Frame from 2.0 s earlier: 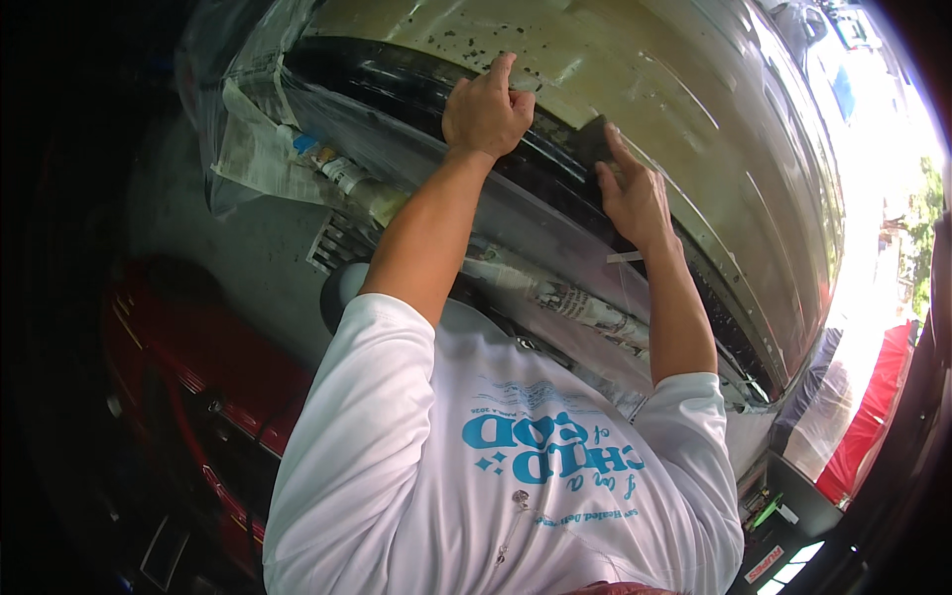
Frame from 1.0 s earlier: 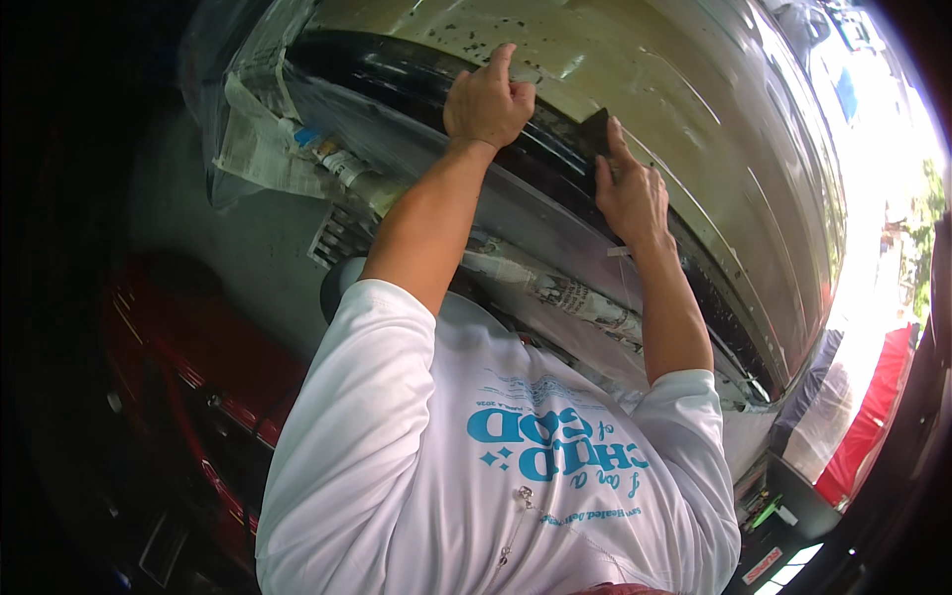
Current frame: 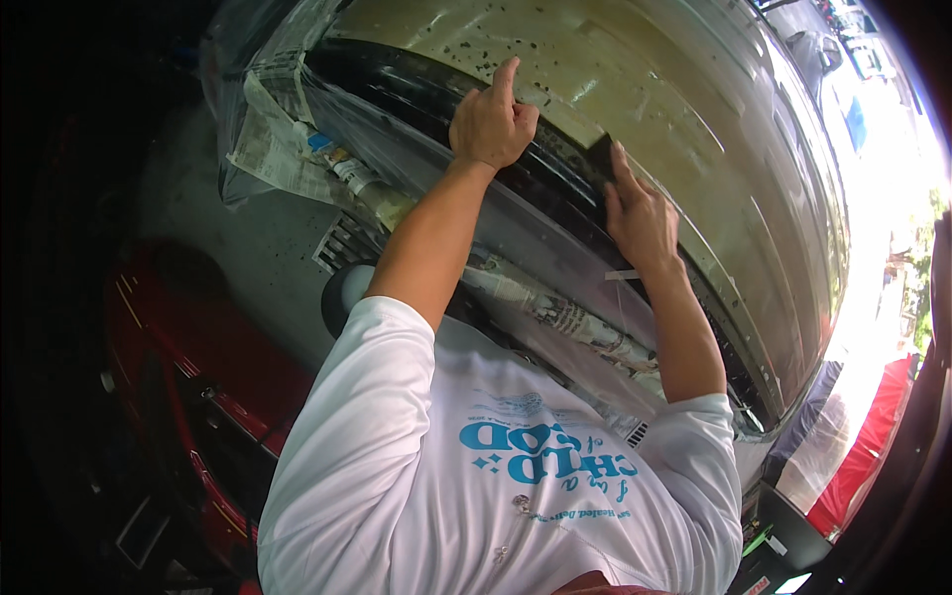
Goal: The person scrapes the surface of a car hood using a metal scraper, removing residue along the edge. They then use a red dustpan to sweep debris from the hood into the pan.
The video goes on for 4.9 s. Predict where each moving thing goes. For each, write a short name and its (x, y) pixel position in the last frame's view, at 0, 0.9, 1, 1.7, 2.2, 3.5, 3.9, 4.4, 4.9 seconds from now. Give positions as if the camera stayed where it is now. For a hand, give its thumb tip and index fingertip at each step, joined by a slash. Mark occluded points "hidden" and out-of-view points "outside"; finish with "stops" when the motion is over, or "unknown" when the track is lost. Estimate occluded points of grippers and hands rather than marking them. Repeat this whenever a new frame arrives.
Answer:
metal scraper: (602, 158) (607, 175) (607, 175) (613, 176) (600, 166) stops
right hand: (608, 187)/(612, 140) (615, 203)/(624, 160) (615, 203)/(623, 160) (616, 201)/(624, 157) (615, 198)/(619, 156) (615, 196)/(623, 151) (611, 189)/(616, 146) (612, 191)/(616, 147) (616, 182)/(617, 138)

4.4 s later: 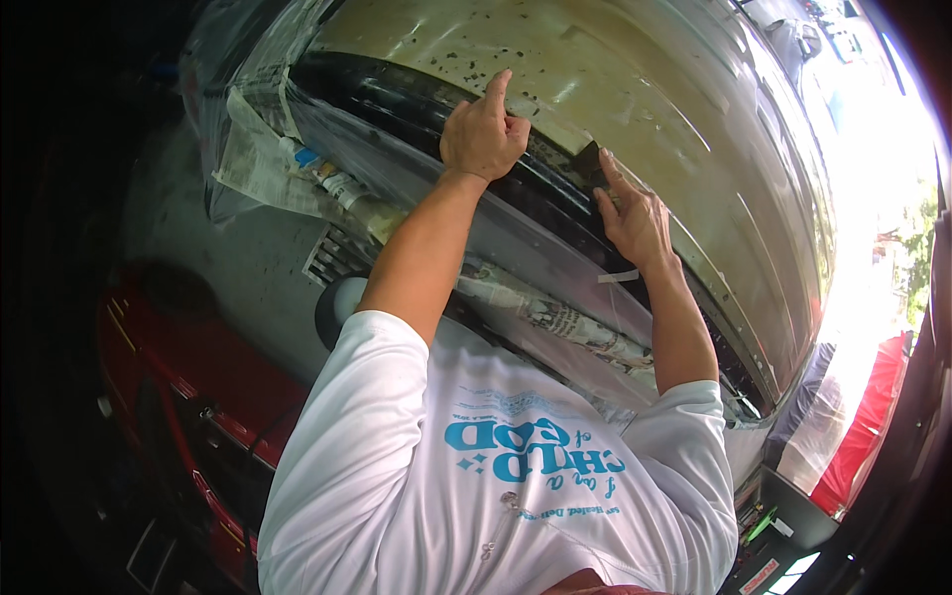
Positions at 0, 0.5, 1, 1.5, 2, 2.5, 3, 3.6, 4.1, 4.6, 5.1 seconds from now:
metal scraper: (592, 167) (592, 165) (589, 165) (587, 162) (594, 165) (602, 169) (592, 171) (591, 170) (589, 172) (574, 156) (591, 165)
right hand: (601, 196)/(604, 152) (606, 187)/(605, 143) (602, 196)/(597, 151) (606, 187)/(597, 140) (602, 194)/(609, 149) (605, 195)/(614, 152) (598, 200)/(608, 160) (597, 196)/(608, 152) (595, 201)/(603, 160) (584, 183)/(593, 139) (597, 196)/(602, 149)

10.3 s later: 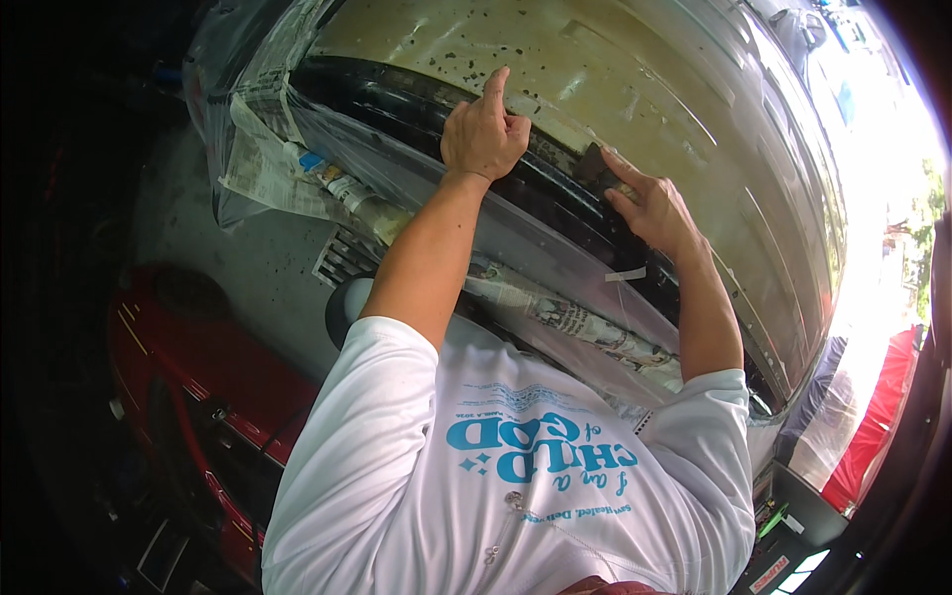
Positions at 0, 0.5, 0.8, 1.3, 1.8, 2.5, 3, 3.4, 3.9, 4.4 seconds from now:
metal scraper: (595, 170) (585, 168) (594, 163) (589, 166) (592, 163) (593, 162) (592, 152) (585, 163) (600, 163) (576, 145)
left hand: (512, 118)/(501, 70) (511, 115)/(502, 68) (513, 116)/(501, 70) (512, 114)/(504, 68) (514, 115)/(504, 68) (515, 116)/(507, 70) (511, 115)/(504, 69) (511, 116)/(503, 68) (501, 115)/(491, 69) (492, 119)/(494, 77)
right hand: (613, 192)/(607, 146) (602, 198)/(588, 155) (609, 192)/(600, 148) (608, 193)/(592, 152) (604, 189)/(602, 145) (605, 191)/(600, 144) (603, 176)/(605, 134) (600, 189)/(593, 149) (605, 190)/(616, 150) (585, 169)/(595, 153)

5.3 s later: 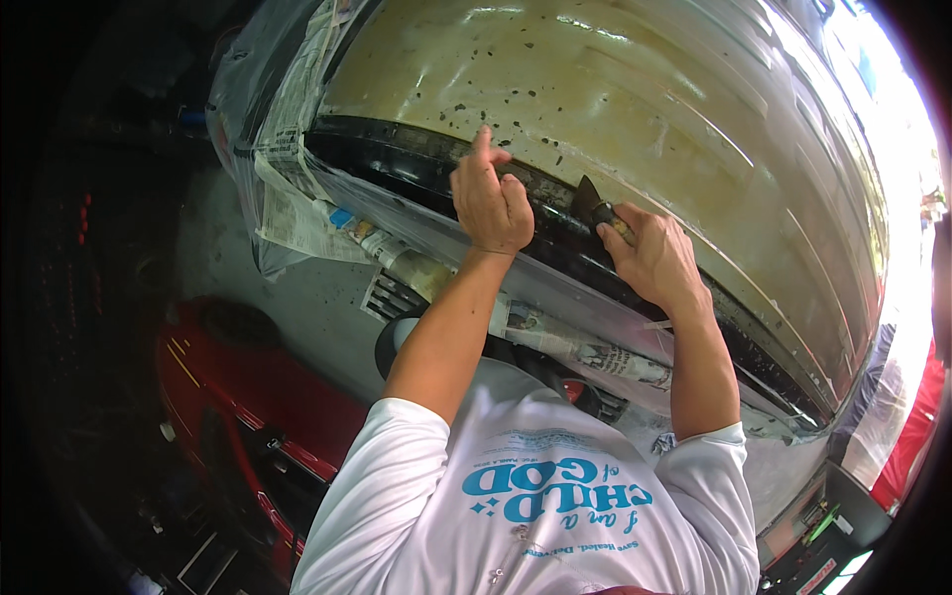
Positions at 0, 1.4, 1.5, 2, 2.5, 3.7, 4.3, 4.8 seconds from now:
metal scraper: (597, 208) (561, 181) (556, 176) (564, 178) (562, 177) (575, 187) (650, 196) (629, 210)
left hand: (509, 175)/(486, 128) (505, 175)/(464, 131) (502, 177)/(465, 129) (504, 177)/(470, 127) (507, 172)/(471, 123) (508, 175)/(478, 123) (422, 137)/(414, 126) (435, 142)/(425, 135)
right hand: (600, 224)/(612, 210) (569, 204)/(588, 198) (563, 197)/(583, 191) (573, 202)/(594, 195) (572, 199)/(595, 193) (587, 208)/(610, 202) (633, 218)/(637, 221) (619, 230)/(632, 225)

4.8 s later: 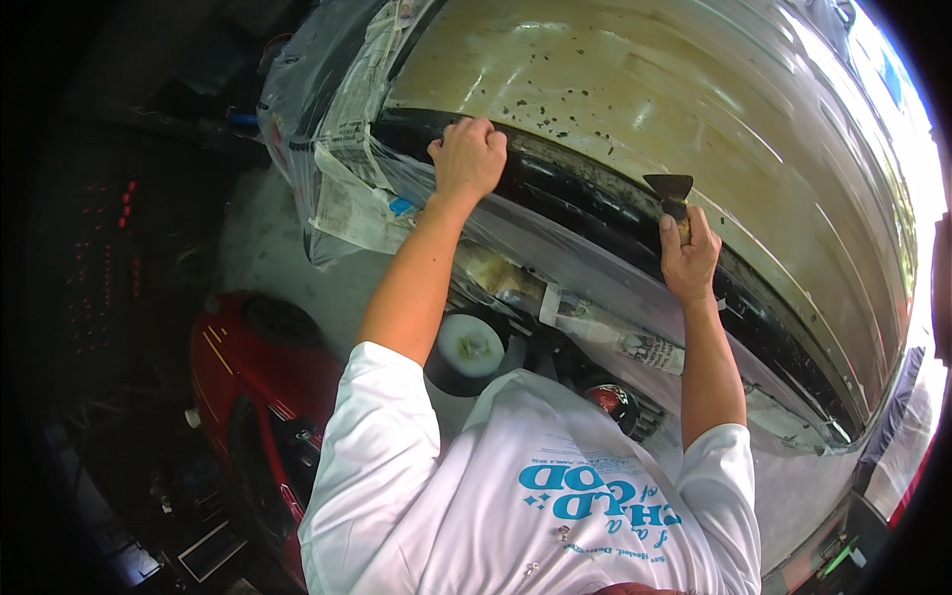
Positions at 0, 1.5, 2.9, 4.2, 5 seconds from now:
metal scraper: (672, 198) (665, 411) (677, 414) (664, 92) (710, 315)
red plastic water dipper: hidden (627, 414) (601, 441) (859, 410) (853, 359)
left hand: (498, 134)/(487, 130) (662, 419)/(663, 413) (676, 420)/(668, 419) (666, 123)/(665, 119) (706, 323)/(698, 298)
right hand: (664, 215)/(676, 212) (616, 427)/(619, 426) (584, 453)/(564, 459) (833, 443)/(819, 450) (853, 411)/(848, 406)

